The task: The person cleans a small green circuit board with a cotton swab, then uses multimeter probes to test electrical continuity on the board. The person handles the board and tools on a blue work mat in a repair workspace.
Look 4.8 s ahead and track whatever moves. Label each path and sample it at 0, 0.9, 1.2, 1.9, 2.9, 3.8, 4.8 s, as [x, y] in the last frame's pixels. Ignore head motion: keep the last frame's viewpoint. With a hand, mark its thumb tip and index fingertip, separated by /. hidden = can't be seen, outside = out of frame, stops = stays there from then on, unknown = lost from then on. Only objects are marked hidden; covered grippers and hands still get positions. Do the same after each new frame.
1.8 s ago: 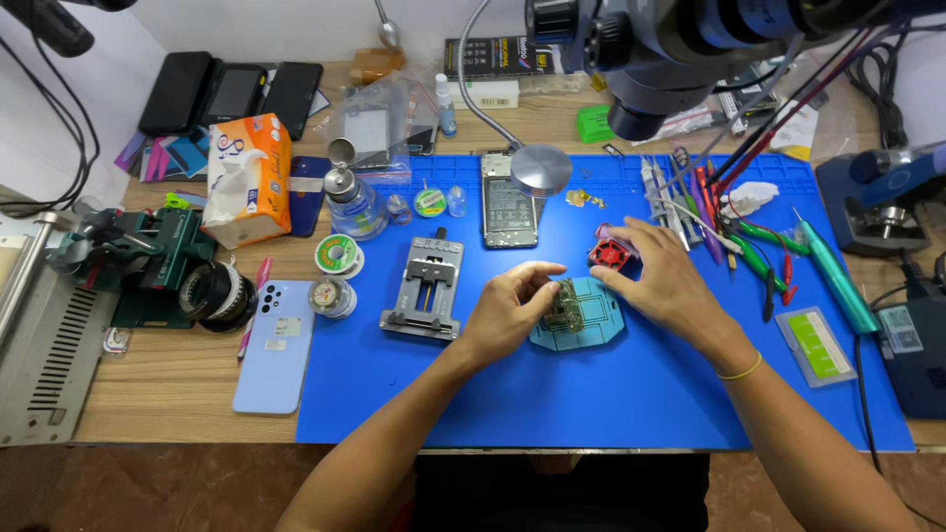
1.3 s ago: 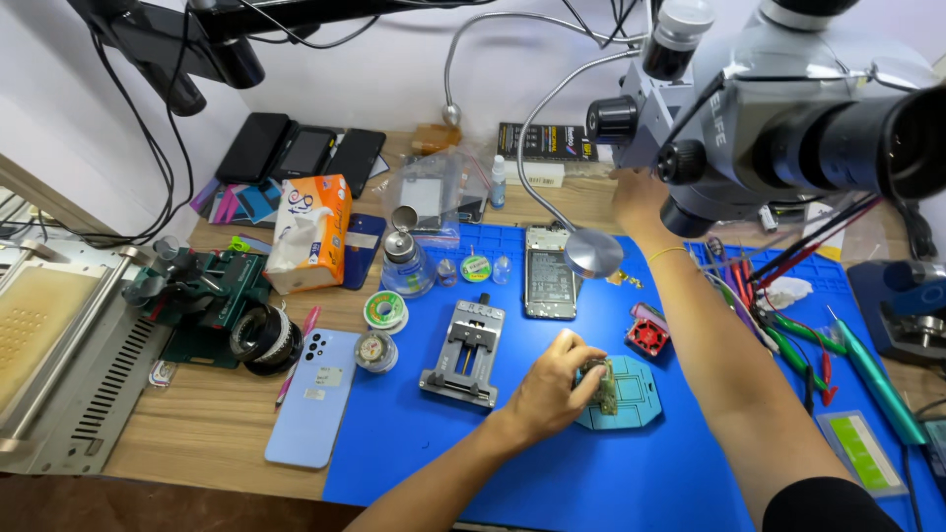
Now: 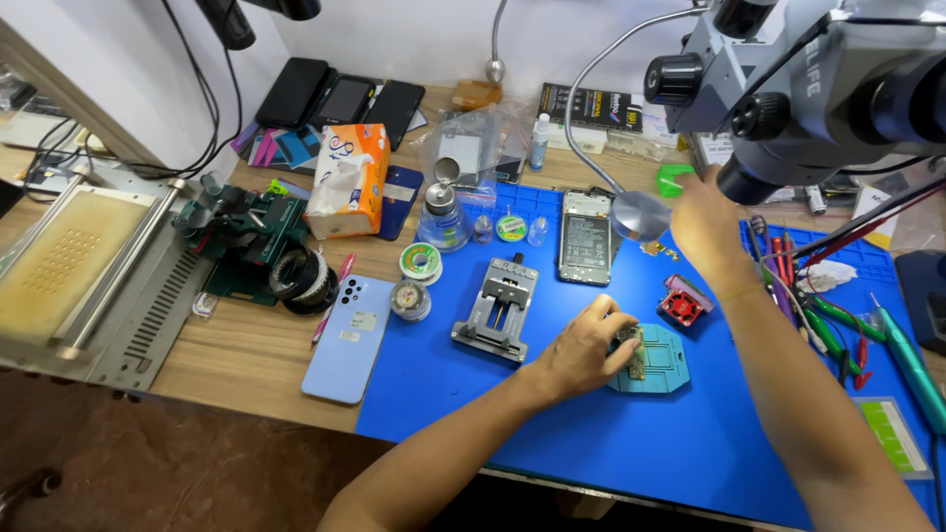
cotton swab: hidden [449, 189] [451, 190] [510, 229] [651, 358] [660, 354] [663, 348]
small clear dropper bottle: [538, 231] [538, 231] [538, 231] [538, 231] [538, 231] [538, 231] [605, 355]
left hand: [634, 340]/[635, 322] [633, 344]/[619, 352] [630, 336]/[612, 356] [612, 335]/[606, 345] [629, 376]/[646, 317] [552, 252]/[530, 224] [601, 356]/[623, 337]
right hand: [686, 200]/[682, 193] [460, 190]/[461, 190] [462, 190]/[463, 189] [521, 234]/[526, 230] [660, 360]/[656, 357] [668, 359]/[664, 355] [673, 349]/[671, 349]

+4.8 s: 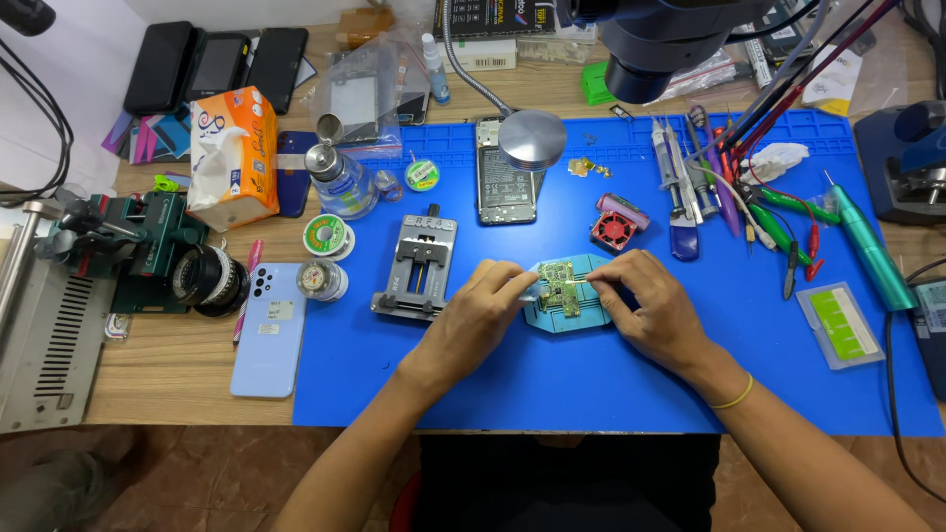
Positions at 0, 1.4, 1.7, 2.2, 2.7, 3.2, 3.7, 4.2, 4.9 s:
cotton swab: [582, 279] [572, 292] [568, 290] [575, 285] [572, 289] stops
small clear dropper bottle: [525, 297] [519, 293] [521, 291] [526, 292] [507, 283] [515, 301] [521, 307] stops
left hand: [522, 299]/[539, 276] [519, 299]/[528, 270] [517, 300]/[528, 271] [520, 298]/[533, 274] [519, 296]/[509, 262] [536, 309]/[519, 298] [545, 311]/[523, 295] stops
right hand: [592, 278]/[591, 278] [585, 293]/[582, 289] [581, 290]/[579, 287] [590, 286]/[585, 281] [584, 291]/[578, 286] stops

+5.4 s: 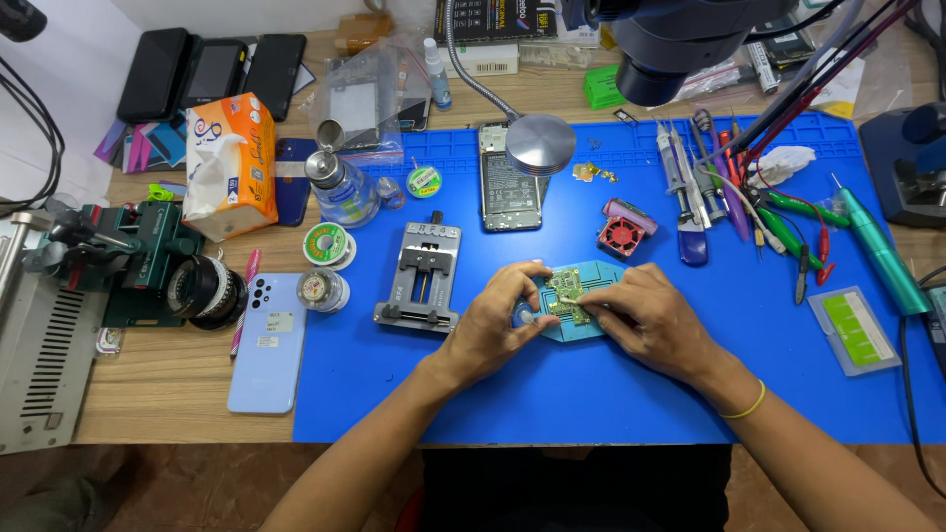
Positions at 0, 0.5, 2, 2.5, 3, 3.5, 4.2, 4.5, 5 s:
cotton swab: [572, 303] [573, 304] [578, 298] [580, 303] [580, 308] [579, 309] [576, 304] [578, 301] [596, 296]

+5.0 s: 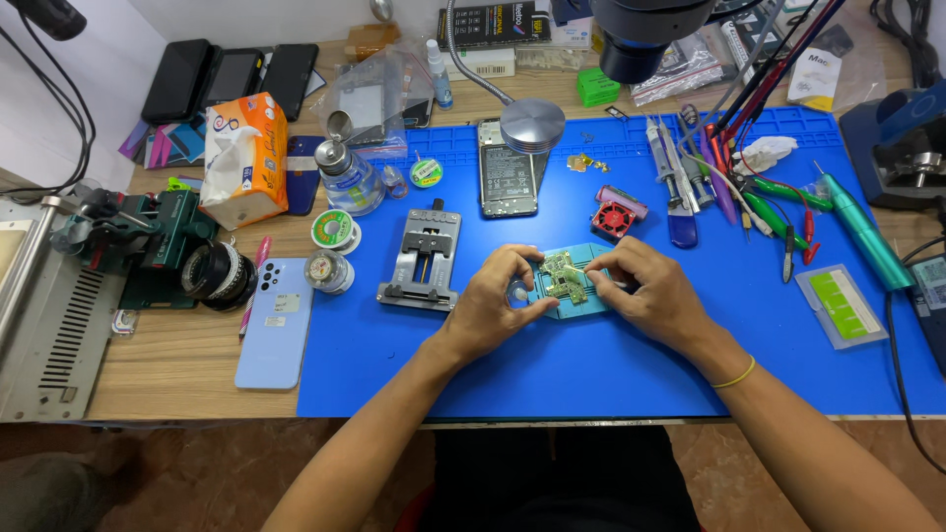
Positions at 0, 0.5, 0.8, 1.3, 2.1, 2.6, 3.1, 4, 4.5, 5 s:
cotton swab: [588, 273] [602, 278] [595, 275] [570, 285] [569, 283] [573, 276] stops

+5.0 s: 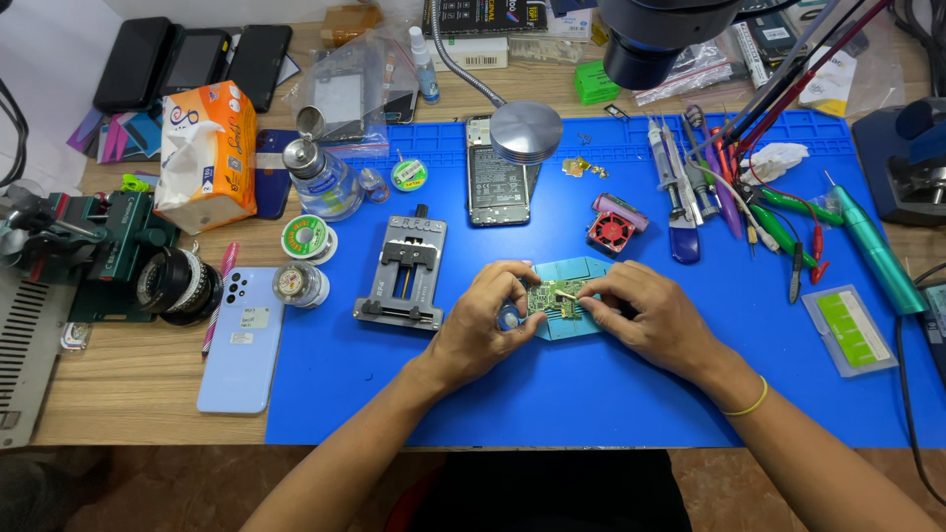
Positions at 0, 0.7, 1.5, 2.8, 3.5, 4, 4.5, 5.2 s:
small clear dropper bottle: [510, 316] [509, 318] [510, 317] hidden [512, 276] [499, 282] [514, 293] [513, 293]
left hand: [542, 314]/[521, 315] [542, 316]/[521, 316] [543, 316]/[522, 315] [499, 293]/[544, 280] [520, 286]/[519, 249] [516, 291]/[512, 275] [545, 313]/[528, 292] [545, 313]/[528, 292]
right hand: [583, 296]/[581, 297] [588, 295]/[586, 294] [581, 297]/[583, 298] [602, 287]/[596, 285] [588, 302]/[583, 299] stops

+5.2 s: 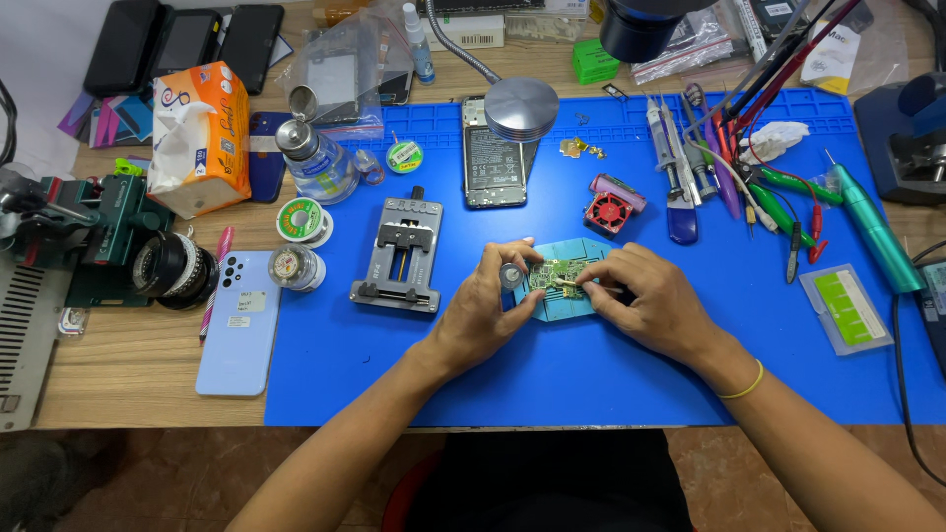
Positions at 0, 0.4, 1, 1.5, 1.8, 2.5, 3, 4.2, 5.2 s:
small clear dropper bottle: [510, 275] [509, 275] [509, 273] [508, 273] [509, 273] [506, 273] [417, 146] hidden hidden
left hand: [541, 294]/[524, 273] [542, 295]/[522, 274] [541, 294]/[521, 273] [541, 295]/[521, 272] [541, 294]/[521, 273] [542, 296]/[518, 271] [440, 153]/[428, 115] [423, 91]/[405, 61] [397, 91]/[409, 72]
right hand: [583, 280]/[581, 281] [587, 281]/[585, 281] [585, 278]/[581, 279] [585, 275]/[581, 277] [586, 275]/[582, 278] [598, 272]/[593, 270] [600, 266]/[581, 261] [601, 269]/[584, 268] [598, 283]/[587, 274]

